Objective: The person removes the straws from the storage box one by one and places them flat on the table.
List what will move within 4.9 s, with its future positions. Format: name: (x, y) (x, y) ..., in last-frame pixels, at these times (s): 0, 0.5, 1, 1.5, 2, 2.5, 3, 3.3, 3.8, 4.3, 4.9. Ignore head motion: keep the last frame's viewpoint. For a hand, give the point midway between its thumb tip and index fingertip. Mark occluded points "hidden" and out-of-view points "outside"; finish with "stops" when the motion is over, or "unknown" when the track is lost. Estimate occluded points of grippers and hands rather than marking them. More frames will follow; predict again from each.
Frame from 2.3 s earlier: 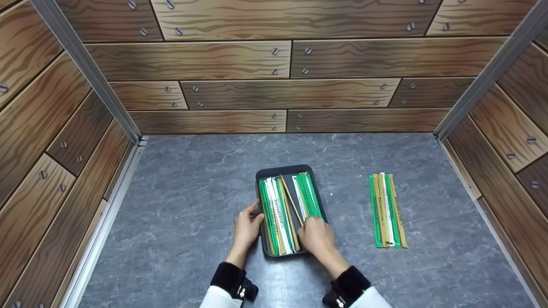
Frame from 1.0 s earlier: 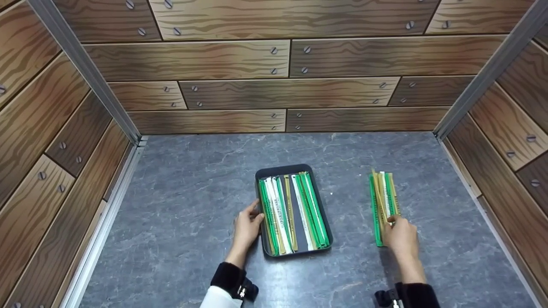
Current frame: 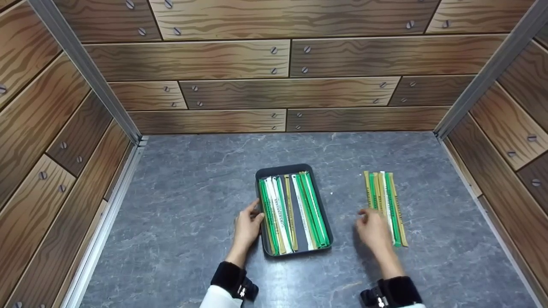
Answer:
green wrapped straw: hidden hidden hidden hidden hidden (305, 211) (306, 208) (322, 205) (366, 206) (399, 207) (403, 208)
right hand: (364, 218) (331, 211) (330, 209) (324, 213) (311, 220) (311, 227) (312, 216) (328, 213) (375, 217) (409, 217) (379, 210)

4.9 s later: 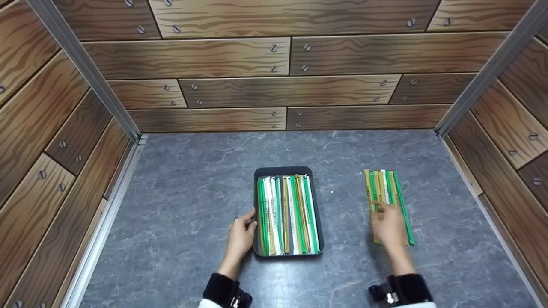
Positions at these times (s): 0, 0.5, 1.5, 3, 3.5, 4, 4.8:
white wrapped straw: hidden hidden (305, 209) (400, 202) (409, 203) stops
left hand: (264, 216) (264, 216) (264, 216) (264, 217) (264, 217) (264, 216) (263, 205)
right hand: (380, 209) (312, 221) (313, 228) (408, 219) (420, 219) (415, 217) (323, 214)

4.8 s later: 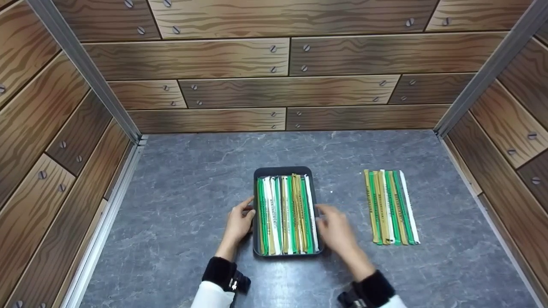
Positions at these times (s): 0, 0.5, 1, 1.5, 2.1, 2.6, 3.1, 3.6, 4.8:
gold wrapped straw: (302, 212) (302, 212) (300, 211) (299, 211) (304, 206) (349, 197) (390, 203) (395, 206) (387, 205)
left hand: (263, 205) (262, 205) (262, 206) (262, 205) (263, 206) (263, 205) (262, 206) (262, 206) (282, 223)
right hand: (323, 214) (302, 221) (303, 223) (303, 225) (310, 219) (358, 207) (395, 211) (399, 212) (360, 211)

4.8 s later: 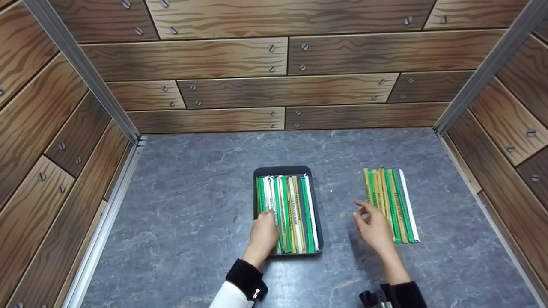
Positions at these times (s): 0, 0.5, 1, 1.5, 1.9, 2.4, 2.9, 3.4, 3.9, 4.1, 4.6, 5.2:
white wrapped straw: (273, 210) (284, 205) (317, 216) (332, 217) (372, 209) (395, 206) (405, 204) (395, 208) stops
left hand: (282, 222) (288, 218) (313, 229) (305, 224) (268, 207) (260, 213) (260, 214) (267, 208) (289, 228) (290, 232) (284, 233) (284, 233)
right hand: (359, 210) (339, 215) (324, 218) (335, 217) (373, 208) (400, 205) (411, 202) (401, 201) (391, 199) (384, 200) (350, 209) (329, 217)

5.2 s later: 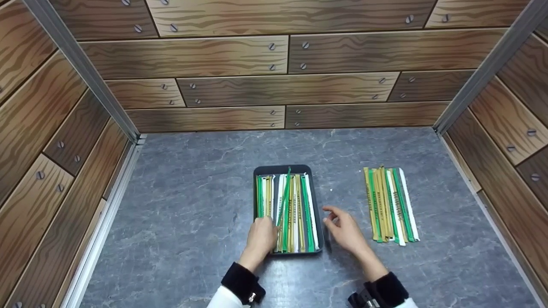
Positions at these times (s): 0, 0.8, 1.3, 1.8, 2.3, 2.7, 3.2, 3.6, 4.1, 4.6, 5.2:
green wrapped straw: (284, 205) (310, 205) (341, 198) (392, 198) (404, 201) (406, 205) stops
white wrapped straw: hidden hidden (272, 211) (272, 211) (272, 211) (273, 211) (270, 209) (287, 203) (311, 207) (323, 211) (353, 212)
left hand: (284, 232) (308, 229) (304, 230) (288, 226) (279, 229) (279, 229) (280, 228) (289, 220) (305, 225) (305, 226) (267, 203)
right hand: (329, 216) (316, 210) (347, 201) (397, 199) (410, 201) (412, 202) (388, 201) (354, 207) (320, 213) (325, 214) (357, 212)

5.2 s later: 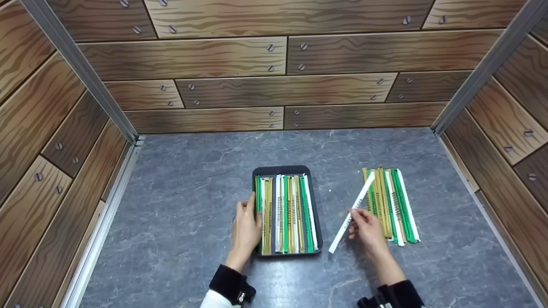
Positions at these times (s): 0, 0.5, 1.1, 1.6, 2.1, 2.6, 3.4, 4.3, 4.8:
white wrapped straw: (352, 212) (368, 211) (369, 207) (366, 203) stops
gold wrapped straw: hidden hidden hidden hidden hidden (292, 213) (291, 212) (292, 209) (329, 200)
right hand: (356, 213) (371, 210) (374, 202) (370, 199) (367, 196) (317, 207) (289, 227) (297, 219) (334, 205)

